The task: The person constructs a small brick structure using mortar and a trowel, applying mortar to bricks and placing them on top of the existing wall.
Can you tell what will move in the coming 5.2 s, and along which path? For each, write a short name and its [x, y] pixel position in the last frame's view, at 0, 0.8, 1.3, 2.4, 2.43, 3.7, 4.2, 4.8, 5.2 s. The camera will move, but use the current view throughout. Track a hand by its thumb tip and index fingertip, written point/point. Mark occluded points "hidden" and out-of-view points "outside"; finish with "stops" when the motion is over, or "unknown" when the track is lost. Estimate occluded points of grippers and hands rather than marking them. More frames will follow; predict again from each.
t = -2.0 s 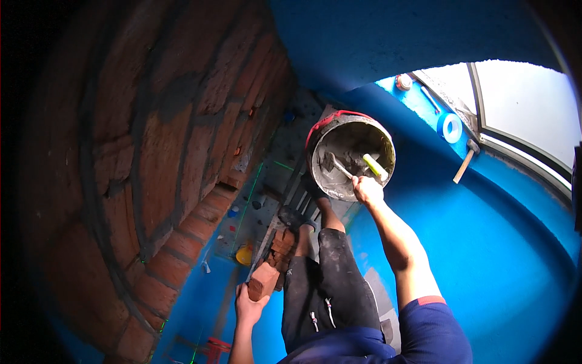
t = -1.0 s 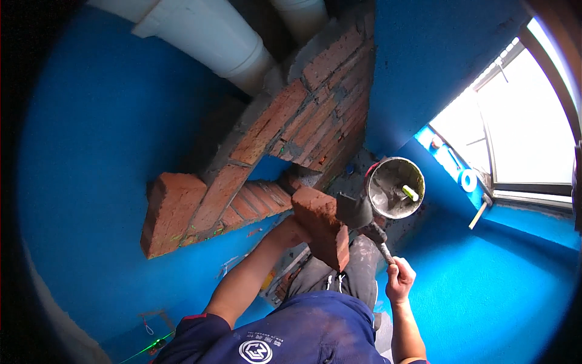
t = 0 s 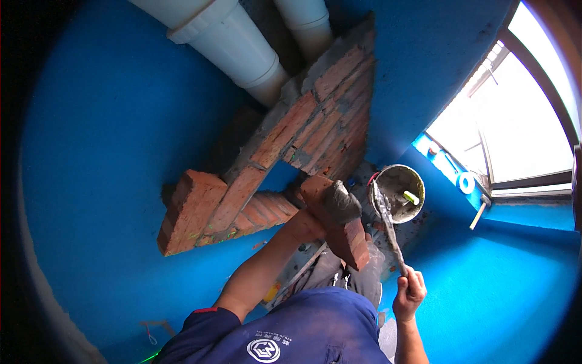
metal masonry trowel: [389, 227] [386, 233] [391, 219] [398, 209] [398, 209] [435, 206] [419, 234] [411, 220] [367, 245]
red clay brick: [335, 223] [340, 209] [341, 221] [328, 226] [329, 225] [370, 220] [366, 226] [352, 197] [343, 182]
left hand: [325, 220]/[337, 204] [327, 222]/[339, 195] [319, 194]/[337, 193] [314, 203]/[328, 211] [318, 205]/[330, 212] [361, 225]/[377, 212] [352, 233]/[375, 218] [356, 212]/[352, 190] [340, 200]/[326, 189]
right hand: [401, 275]/[403, 268] [405, 278]/[408, 270] [412, 263]/[418, 255] [412, 248]/[409, 251] [413, 248]/[411, 249] [437, 249]/[429, 247] [445, 254]/[451, 247] [444, 264]/[454, 252] [387, 285]/[391, 275]

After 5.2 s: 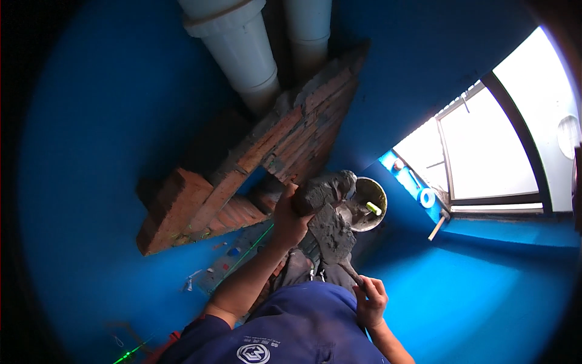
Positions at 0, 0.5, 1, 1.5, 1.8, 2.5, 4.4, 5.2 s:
metal masonry trowel: [338, 250] [328, 222] [367, 239] [388, 181] [392, 174] [387, 143] [381, 183] [341, 125]
red clay brick: [323, 192] [297, 201] [304, 205] [305, 214] [313, 212] [301, 151] [238, 129] [240, 128]
left hand: [319, 209]/[306, 198] [308, 219]/[301, 197] [302, 224]/[299, 196] [295, 238]/[300, 205] [322, 301]/[323, 278] [293, 171]/[293, 131] [241, 138]/[227, 111] [229, 144]/[216, 121]
right hand: [357, 286]/[361, 277] [335, 272]/[321, 281] [352, 283]/[345, 289] [344, 257]/[344, 224] [354, 247]/[353, 220] [362, 219]/[362, 193] [372, 231]/[370, 234] [378, 210]/[364, 197]

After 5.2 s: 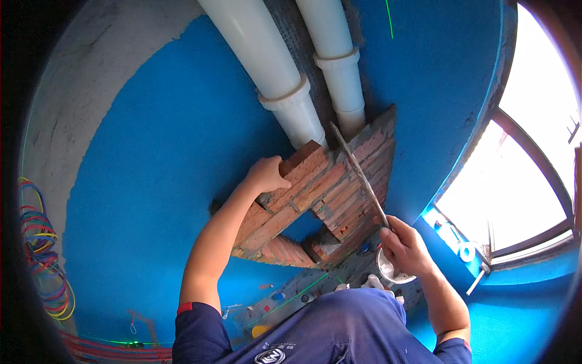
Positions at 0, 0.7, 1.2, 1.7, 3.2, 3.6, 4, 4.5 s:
metal masonry trowel: [358, 171] [320, 155] [319, 164] [312, 166] [299, 172] [307, 181] [348, 205] [316, 219]
red clay brick: [296, 175] [296, 172] [295, 164] [297, 164] stops
right hand: [384, 232]/[377, 225] [352, 208]/[350, 183] [344, 194]/[339, 176] [340, 199]/[332, 180] [329, 206]/[322, 188] [327, 213]/[325, 196] [346, 244]/[337, 249] [322, 248]/[313, 256]

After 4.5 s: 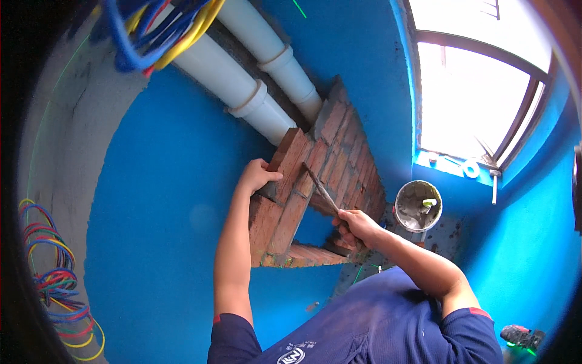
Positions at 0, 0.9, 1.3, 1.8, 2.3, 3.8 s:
metal masonry trowel: [322, 190] [302, 229] [305, 245] [337, 225] [327, 214] [372, 233]
red clay brick: [287, 164] [288, 162] [287, 163] [287, 163] [289, 164] [287, 212]
left hand: [280, 176]/[270, 170] [281, 175]/[269, 168] [279, 176]/[269, 171] [281, 172]/[270, 163] [275, 167]/[258, 153] [368, 313]/[369, 315]
right hand: [340, 212]/[336, 225] [324, 248]/[318, 262] [335, 255]/[328, 273] [362, 241]/[353, 254] [343, 223]/[336, 235] [384, 227]/[383, 235]

